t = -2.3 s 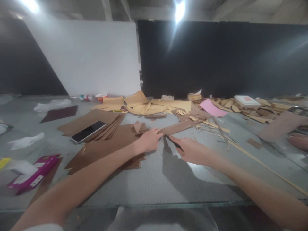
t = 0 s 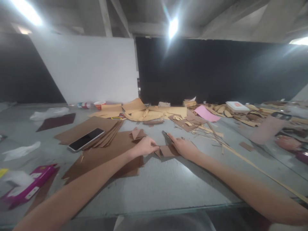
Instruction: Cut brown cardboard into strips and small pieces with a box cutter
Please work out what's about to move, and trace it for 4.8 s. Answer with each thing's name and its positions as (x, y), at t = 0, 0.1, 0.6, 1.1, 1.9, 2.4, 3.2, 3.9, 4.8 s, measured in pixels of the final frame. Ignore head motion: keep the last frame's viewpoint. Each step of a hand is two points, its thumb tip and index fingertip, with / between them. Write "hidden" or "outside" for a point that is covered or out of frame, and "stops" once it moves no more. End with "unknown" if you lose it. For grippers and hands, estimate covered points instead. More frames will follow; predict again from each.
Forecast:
yellow box cutter: (170, 140) (170, 140) (170, 140) (170, 140) (182, 131) (185, 134) stops
brown cardboard strip: (168, 151) (169, 152) (168, 152) (168, 152) (176, 151) (186, 146) (185, 146) (174, 146) (169, 148)
small brown cardboard piece: (157, 153) (157, 154) (153, 149) (140, 134) stops
left hand: (159, 148)/(155, 153) (159, 149)/(156, 153) (155, 145)/(153, 149) (157, 145)/(162, 146) (152, 151)/(166, 153) (152, 150)/(165, 153) (152, 150)/(165, 153) (157, 150)/(166, 148) (163, 151)/(165, 151)
right hand: (173, 144)/(169, 134) (174, 144)/(168, 134) (173, 145)/(168, 134) (173, 144)/(169, 134) (179, 139)/(178, 136) (165, 161)/(165, 160) (167, 160)/(167, 160) (170, 148)/(170, 150) (171, 147)/(171, 148)

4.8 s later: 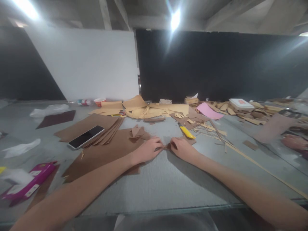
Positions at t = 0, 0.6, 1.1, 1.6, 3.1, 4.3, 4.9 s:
left hand: (164, 149)/(166, 150) (164, 149)/(166, 148) (162, 150)/(168, 149) (157, 148)/(162, 151) (157, 150)/(165, 152) (154, 150)/(162, 146) (153, 154)/(165, 148)
right hand: (172, 145)/(172, 147) (170, 144)/(172, 146) (170, 144)/(171, 145) (171, 144)/(171, 145) (172, 145)/(170, 144) (167, 145)/(169, 140) (166, 144)/(167, 142)

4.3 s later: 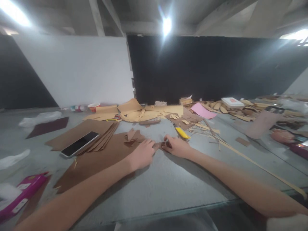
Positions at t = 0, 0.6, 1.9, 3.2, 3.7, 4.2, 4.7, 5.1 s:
yellow box cutter: (181, 132) (181, 132) (181, 132) (181, 132) (179, 131) (179, 131) (172, 137) (164, 145)
brown cardboard strip: (167, 146) (165, 146) (171, 145) (170, 144) (170, 145) (171, 144) (163, 136) (166, 135)
left hand: (151, 153)/(158, 149) (150, 158)/(161, 150) (151, 158)/(162, 150) (153, 155)/(161, 149) (153, 153)/(160, 147) (153, 152)/(159, 148) (152, 150)/(154, 143) (151, 149)/(155, 145)
right hand: (164, 147)/(165, 142) (163, 146)/(164, 144) (169, 158)/(166, 156) (168, 153)/(161, 152) (176, 137)/(175, 137) (180, 131)/(180, 128) unknown

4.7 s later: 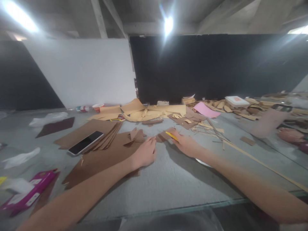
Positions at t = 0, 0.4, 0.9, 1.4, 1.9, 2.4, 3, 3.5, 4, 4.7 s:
yellow box cutter: (175, 136) (166, 144) (167, 144) (165, 146) (164, 145) (165, 144) (166, 142) (170, 148) (175, 148) (174, 131)
brown cardboard strip: (166, 135) (168, 134) (170, 136) (170, 135) (170, 136) (170, 135) (171, 135) (170, 136) (170, 137) (175, 149)
left hand: (155, 149)/(157, 142) (154, 148)/(158, 143) (154, 148)/(159, 143) (154, 148)/(159, 143) (155, 148)/(160, 143) (155, 148)/(161, 144) (155, 148)/(161, 144) (155, 148)/(159, 144) (154, 147)/(158, 145) (159, 150)/(162, 152)

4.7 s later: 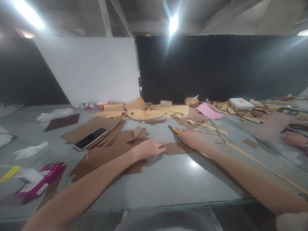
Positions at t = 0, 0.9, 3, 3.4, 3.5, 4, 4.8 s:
brown cardboard strip: (177, 148) (167, 143) (172, 143) (172, 143) (172, 142) (172, 142) (166, 145)
left hand: (161, 148)/(164, 150) (159, 142)/(160, 141) (156, 145)/(163, 146) stops
right hand: (179, 136)/(176, 128) (169, 147)/(163, 140) unknown

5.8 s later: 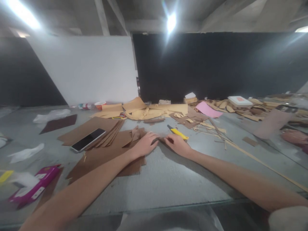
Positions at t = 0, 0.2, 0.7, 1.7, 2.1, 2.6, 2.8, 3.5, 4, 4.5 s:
left hand: (159, 142)/(163, 138) (158, 139)/(160, 135) (159, 135)/(162, 137) (158, 136)/(160, 136) (162, 140)/(164, 139) (163, 141)/(164, 139) (164, 143)/(164, 140) (164, 145)/(164, 141) (164, 144)/(163, 142) (161, 138)/(160, 144)
right hand: (165, 139)/(166, 144) (166, 137)/(166, 141) (164, 143)/(162, 145) (167, 137)/(167, 129) (172, 129)/(171, 129) (173, 129)/(172, 130) (173, 128)/(172, 130) (174, 127)/(173, 129) (175, 126)/(173, 128) (175, 128)/(175, 123)

